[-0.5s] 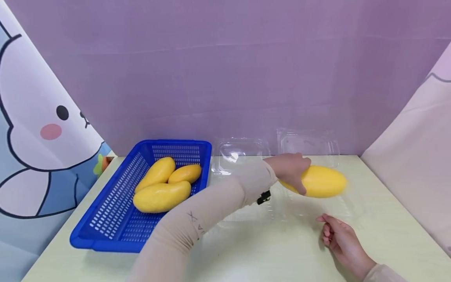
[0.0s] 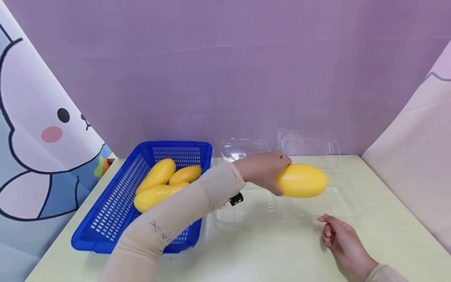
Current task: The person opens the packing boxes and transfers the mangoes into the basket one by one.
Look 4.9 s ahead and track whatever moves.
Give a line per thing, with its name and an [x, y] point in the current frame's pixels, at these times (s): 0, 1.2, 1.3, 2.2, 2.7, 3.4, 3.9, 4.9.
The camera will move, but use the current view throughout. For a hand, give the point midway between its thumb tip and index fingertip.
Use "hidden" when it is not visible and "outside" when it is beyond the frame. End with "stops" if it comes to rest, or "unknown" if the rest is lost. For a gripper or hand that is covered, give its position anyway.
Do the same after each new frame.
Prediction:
large yellow mango: [301, 181] [235, 185] [230, 185] [191, 185] [173, 192] [163, 214] [164, 221] [164, 223]
left hand: [285, 181] [224, 186] [219, 186] [181, 188] [163, 192] [153, 214] [156, 221] [156, 225]

